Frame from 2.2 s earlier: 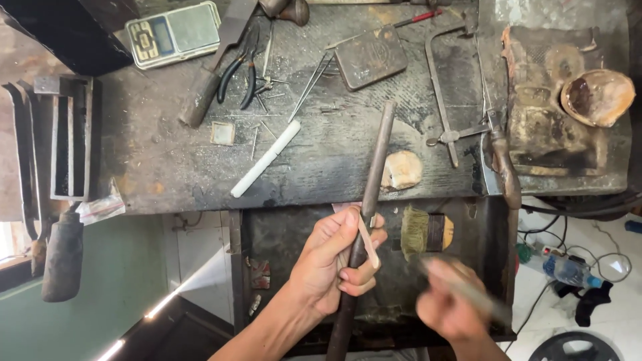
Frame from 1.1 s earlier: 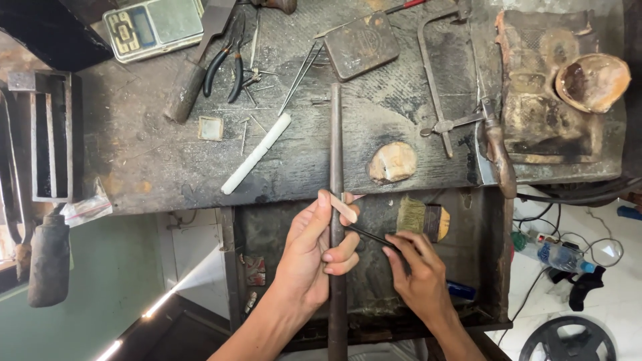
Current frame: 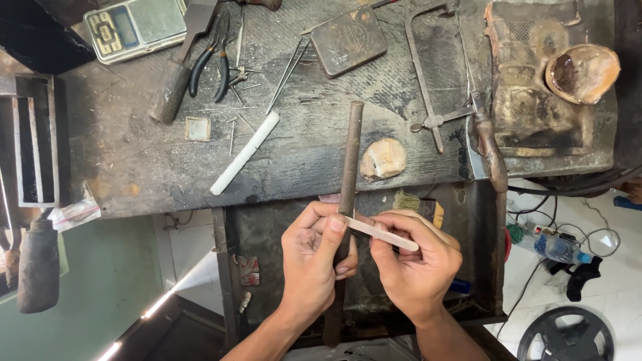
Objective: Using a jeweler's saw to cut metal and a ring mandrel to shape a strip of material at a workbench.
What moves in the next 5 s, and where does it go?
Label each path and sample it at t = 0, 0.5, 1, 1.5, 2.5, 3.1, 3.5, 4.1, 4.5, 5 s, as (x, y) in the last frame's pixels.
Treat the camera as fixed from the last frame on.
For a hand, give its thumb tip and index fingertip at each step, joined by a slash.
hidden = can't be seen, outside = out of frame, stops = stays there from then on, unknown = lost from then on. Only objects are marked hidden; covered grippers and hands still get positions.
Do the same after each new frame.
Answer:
tapered steel ring mandrel: (344, 223) (347, 222) (324, 230) (314, 220) (310, 213) (327, 212) (348, 234) (338, 244) (345, 245) (343, 238)
flat metal strip: (379, 234) (380, 245) (346, 230) (316, 213) (321, 235) (357, 236) (362, 261) (354, 272) (358, 275) (359, 262)
left hand: (340, 217)/(347, 224) (343, 228)/(348, 229) (316, 215)/(329, 223) (296, 199)/(320, 198) (296, 212)/(330, 214) (318, 219)/(328, 226) (332, 251)/(347, 234) (323, 260)/(337, 241) (332, 256)/(342, 243) (320, 255)/(342, 235)
right hand: (377, 224)/(378, 226) (406, 219)/(400, 222) (344, 289)/(348, 256) (333, 302)/(327, 297) (331, 306)/(323, 290) (360, 294)/(369, 236) (369, 263)/(377, 265) (356, 275)/(365, 270) (344, 269)/(354, 257) (347, 261)/(353, 228)

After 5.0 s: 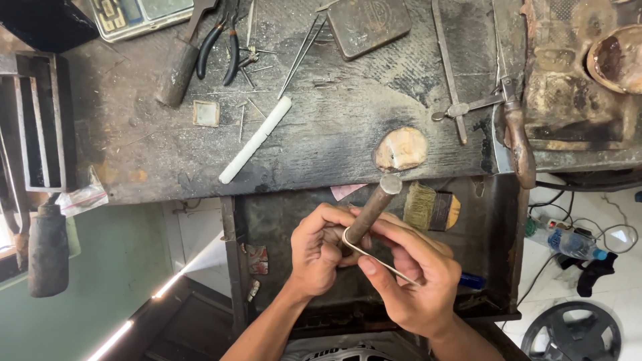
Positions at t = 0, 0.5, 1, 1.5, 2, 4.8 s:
tapered steel ring mandrel: (356, 233) (358, 232) (365, 243) (376, 242) (364, 236) hidden
flat metal strip: (373, 259) (370, 268) (379, 266) (386, 252) (377, 252) (327, 156)
white stick: (255, 139) (255, 139) (255, 139) (255, 139) (255, 139) (278, 137)
left hand: (333, 250)/(355, 228) (342, 241)/(367, 232) (348, 249)/(373, 234) (357, 255)/(373, 231) (343, 247)/(368, 233) (306, 162)/(311, 158)
right hand: (361, 259)/(368, 223) (356, 260)/(365, 221) (360, 265)/(366, 240) (377, 256)/(384, 233) (365, 257)/(361, 216) unknown

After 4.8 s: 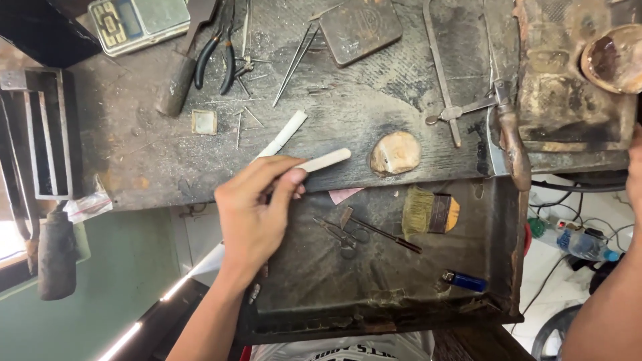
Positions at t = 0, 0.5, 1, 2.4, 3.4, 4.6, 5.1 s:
flat metal strip: (321, 162) (332, 198) (334, 196) (281, 219) (326, 194) (351, 215) (371, 217)
black-handled pliers: (219, 45) (219, 45) (219, 45) (220, 54) (281, 61) stops
left hand: (301, 169)/(306, 165) (309, 197)/(321, 190) (310, 205)/(322, 204) (262, 201)/(287, 185) (329, 232)/(327, 209) (329, 250)/(347, 192) (333, 244)/(365, 191)

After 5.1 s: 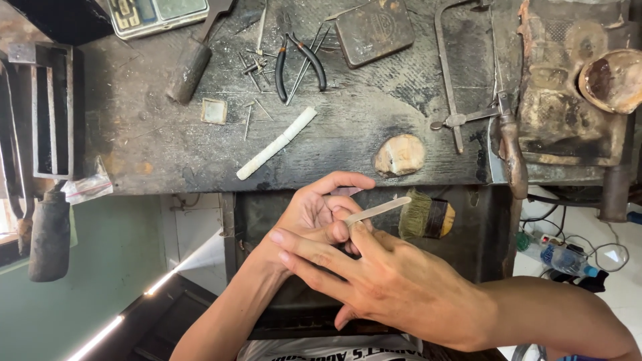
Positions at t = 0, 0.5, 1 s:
flat metal strip: (377, 211) (366, 198) (332, 165)
left hand: (343, 233)/(371, 186) (351, 218)/(341, 151) (371, 162)/(347, 118)
right hand: (344, 323)/(287, 251) (334, 331)/(306, 257) (491, 154)/(524, 131)

